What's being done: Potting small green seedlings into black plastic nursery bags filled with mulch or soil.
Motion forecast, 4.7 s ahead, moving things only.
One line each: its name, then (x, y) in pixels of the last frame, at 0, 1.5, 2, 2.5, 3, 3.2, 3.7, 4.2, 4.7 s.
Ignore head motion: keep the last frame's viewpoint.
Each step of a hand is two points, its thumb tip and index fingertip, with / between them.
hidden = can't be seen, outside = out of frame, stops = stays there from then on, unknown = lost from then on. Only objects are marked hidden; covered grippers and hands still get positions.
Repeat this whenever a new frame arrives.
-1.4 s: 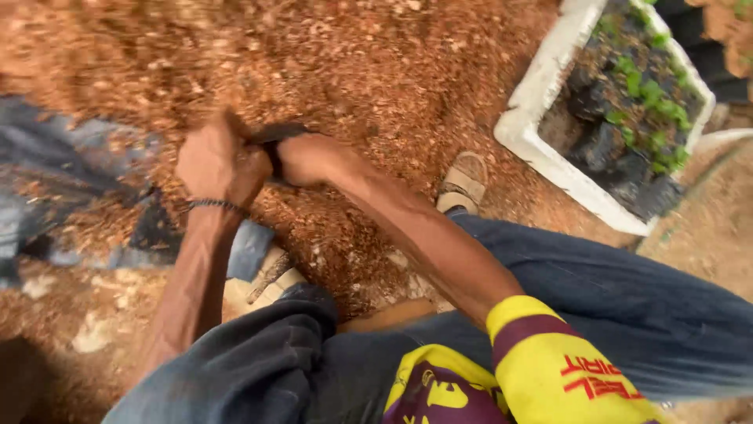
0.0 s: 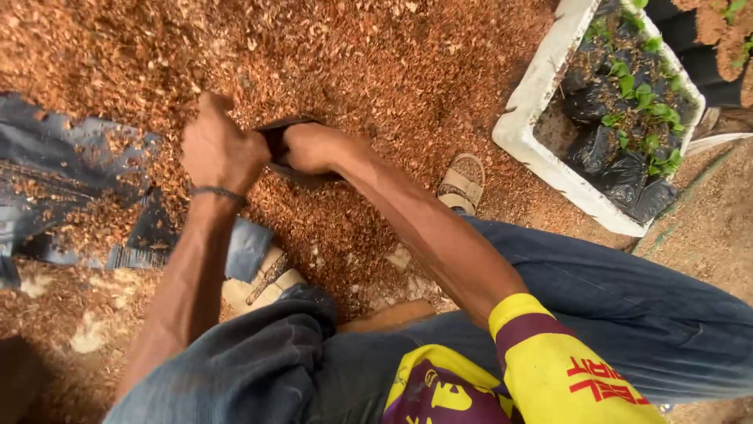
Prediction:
black plastic nursery bag: (288, 150) (294, 149) (310, 150) (307, 136) (296, 137) (277, 134) (292, 154) (290, 142) (286, 147)
left hand: (245, 138)/(227, 115) (261, 119)/(254, 100) (234, 150)/(210, 86) (266, 158)/(258, 128) (284, 175)/(249, 159) (256, 171)/(230, 148) (251, 134)/(228, 111) (250, 153)/(223, 123) (254, 137)/(246, 103)
right hand: (289, 153)/(288, 158) (308, 158)/(301, 157) (316, 140)/(312, 141) (313, 164)/(311, 153) (290, 160)/(283, 162) (283, 156)/(286, 163) (279, 141)/(274, 149) (312, 168)/(306, 172) (347, 199)/(330, 180)

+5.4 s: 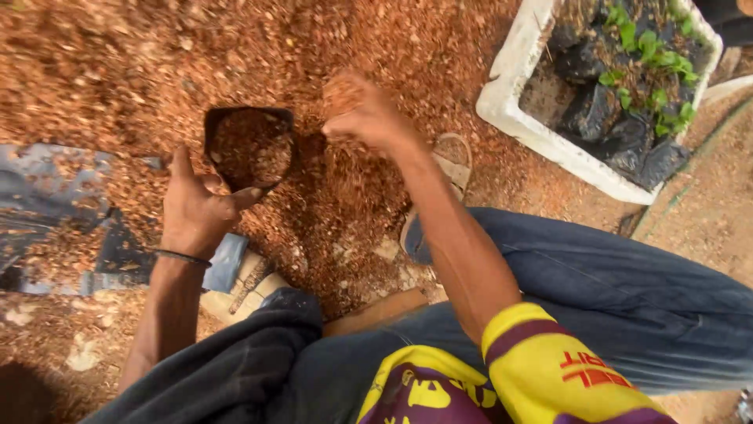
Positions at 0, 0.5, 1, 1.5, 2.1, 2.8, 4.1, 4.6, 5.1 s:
black plastic nursery bag: (249, 150) (221, 184) (217, 188) (244, 186) (197, 171) (285, 179) (409, 163) stops
green seedling with root ball: hidden hidden hidden hidden hidden hidden (588, 26) outside (349, 79)
small wrinkled black seedling bag: hidden hidden hidden hidden hidden hidden (556, 58) (277, 44) (313, 113)
left hand: (249, 193)/(189, 153) (191, 137)/(187, 123) (208, 132)/(221, 111) (214, 154)/(215, 131) (192, 137)/(192, 117) (227, 166)/(193, 148) outside (232, 57)/(251, 45) (293, 103)/(279, 90)
right hand: (330, 134)/(328, 88) (231, 164)/(230, 148) (337, 154)/(385, 117) (236, 132)/(235, 128) (320, 166)/(287, 124) (250, 179)/(251, 182) (525, 61)/(593, 55) (295, 93)/(291, 9) (316, 118)/(304, 82)

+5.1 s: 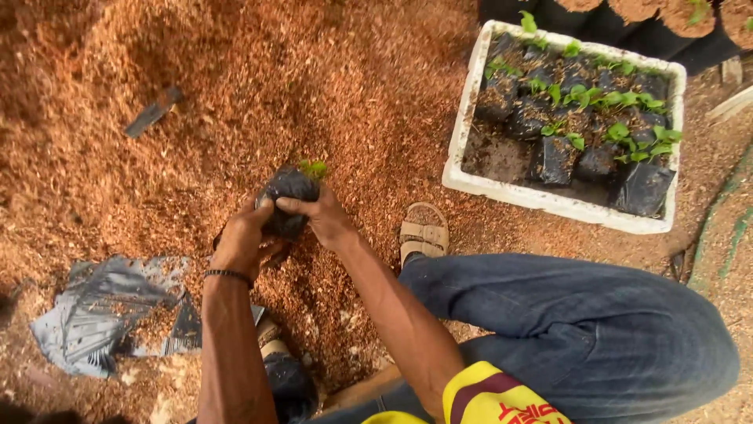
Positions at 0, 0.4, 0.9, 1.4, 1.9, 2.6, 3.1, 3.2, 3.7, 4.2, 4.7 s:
green seedling with root ball: (311, 171) (317, 162) (321, 159) (338, 144) (304, 117) (337, 154) (299, 142) (299, 132) (271, 150) (275, 157) (315, 152)
small wrinkled black seedling bag: (286, 200) (287, 186) (295, 186) (306, 161) (295, 160) (198, 189) hidden hidden hidden hidden hidden
left hand: (263, 198)/(267, 189) (270, 215)/(267, 174) (266, 208)/(265, 177) (290, 187)/(273, 147) (272, 178)/(247, 133) (176, 179)/(152, 165) unknown
right hand: (280, 204)/(281, 181) (292, 202)/(286, 157) (297, 201)/(292, 151) (333, 139)/(299, 134) (336, 129)/(301, 127) (370, 132)/(333, 128) (321, 113)/(298, 115) (296, 128)/(287, 111) (287, 187)/(290, 148) (301, 177)/(296, 145) (304, 180)/(310, 148)

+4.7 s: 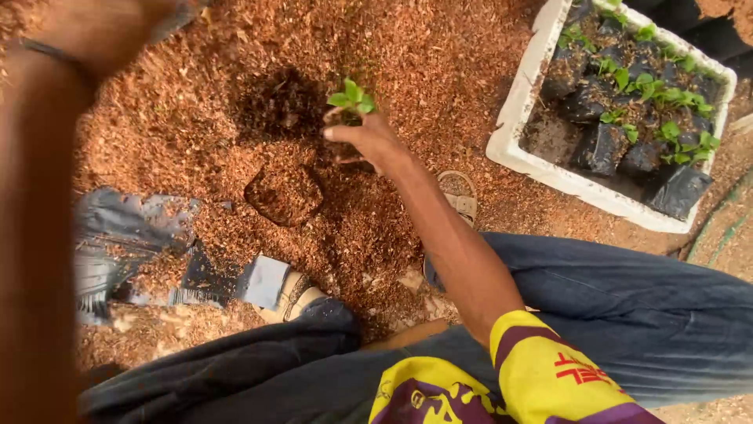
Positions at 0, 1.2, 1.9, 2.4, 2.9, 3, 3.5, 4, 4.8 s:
black plastic nursery bag: (284, 194) (271, 203) (251, 188) (251, 188) (262, 191) (263, 198) (279, 218) (266, 199) (254, 203)
green seedling with root ball: (351, 100) (222, 180) (219, 188) (214, 195) stops
left hand: (184, 11)/(182, 26) (265, 185)/(248, 158) (270, 217)/(264, 199) (264, 215)/(262, 209) (255, 199)/(241, 176) (247, 198)/(244, 175) (264, 188)/(262, 187) (248, 180)/(241, 162) (278, 230)/(215, 175)
right hand: (325, 131)/(331, 97) (266, 206)/(266, 171) (288, 219)/(277, 192) (284, 193)/(272, 183) (332, 131)/(341, 91) (342, 152)/(338, 108) (243, 215)/(238, 179) (330, 159)/(304, 140) (337, 177)/(351, 124)

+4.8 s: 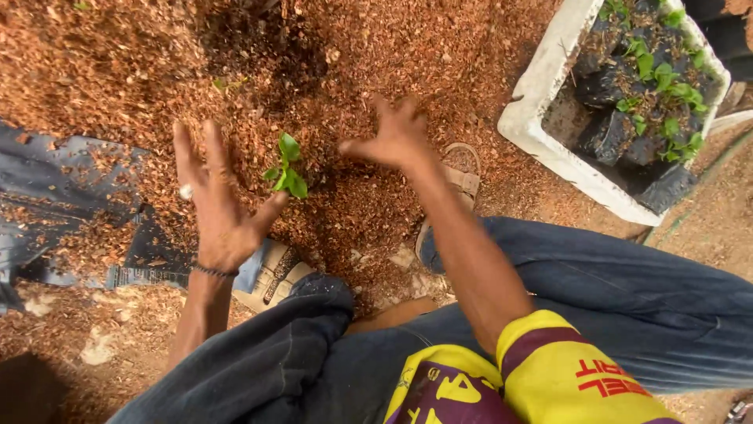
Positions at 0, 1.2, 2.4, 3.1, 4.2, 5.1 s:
black plastic nursery bag: (282, 171) (282, 171) (282, 171) (282, 171) (291, 162) (297, 151)
green seedling with root ball: (287, 167) (287, 167) (287, 167) (287, 167) (300, 162) (310, 165)
left hand: (275, 199)/(207, 124) (276, 178)/(265, 161) (299, 171)/(280, 145) (298, 163)/(275, 145) (269, 145)/(249, 127) (262, 137)/(248, 113)
right hand: (343, 145)/(363, 87) (405, 73)/(415, 39) (323, 133)/(299, 78) (312, 146)/(316, 121) (354, 148)/(336, 150) (334, 129)/(300, 94)

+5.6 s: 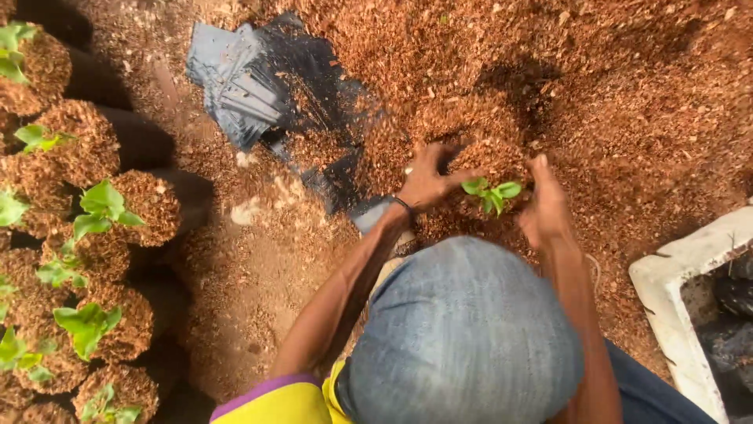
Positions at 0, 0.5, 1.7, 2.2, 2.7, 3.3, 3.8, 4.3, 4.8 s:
black plastic nursery bag: (489, 183) (264, 240) hidden hidden hidden hidden hidden hidden hidden
green seedling with root ball: (492, 194) (230, 275) hidden hidden hidden hidden hidden hidden hidden
black plastic nursery bag: (371, 214) (371, 214) (371, 214) (379, 210) (417, 184) (442, 138) (378, 116) (384, 143) (423, 176)
left hand: (472, 172)/(453, 149) (223, 254)/(237, 220) (382, 233)/(364, 210) (370, 214)/(365, 215) (416, 174)/(414, 195) (447, 179)/(446, 169) (364, 155)/(356, 147) (348, 151)/(332, 141) (400, 183)/(396, 147)
right hand: (544, 156)/(524, 157) (484, 167)/(469, 161) (415, 193)/(416, 172) (428, 203)/(424, 198) (417, 191)/(424, 195) (445, 169)/(445, 157) (434, 159)/(392, 134) (478, 153)/(475, 131) (508, 177)/(530, 130)

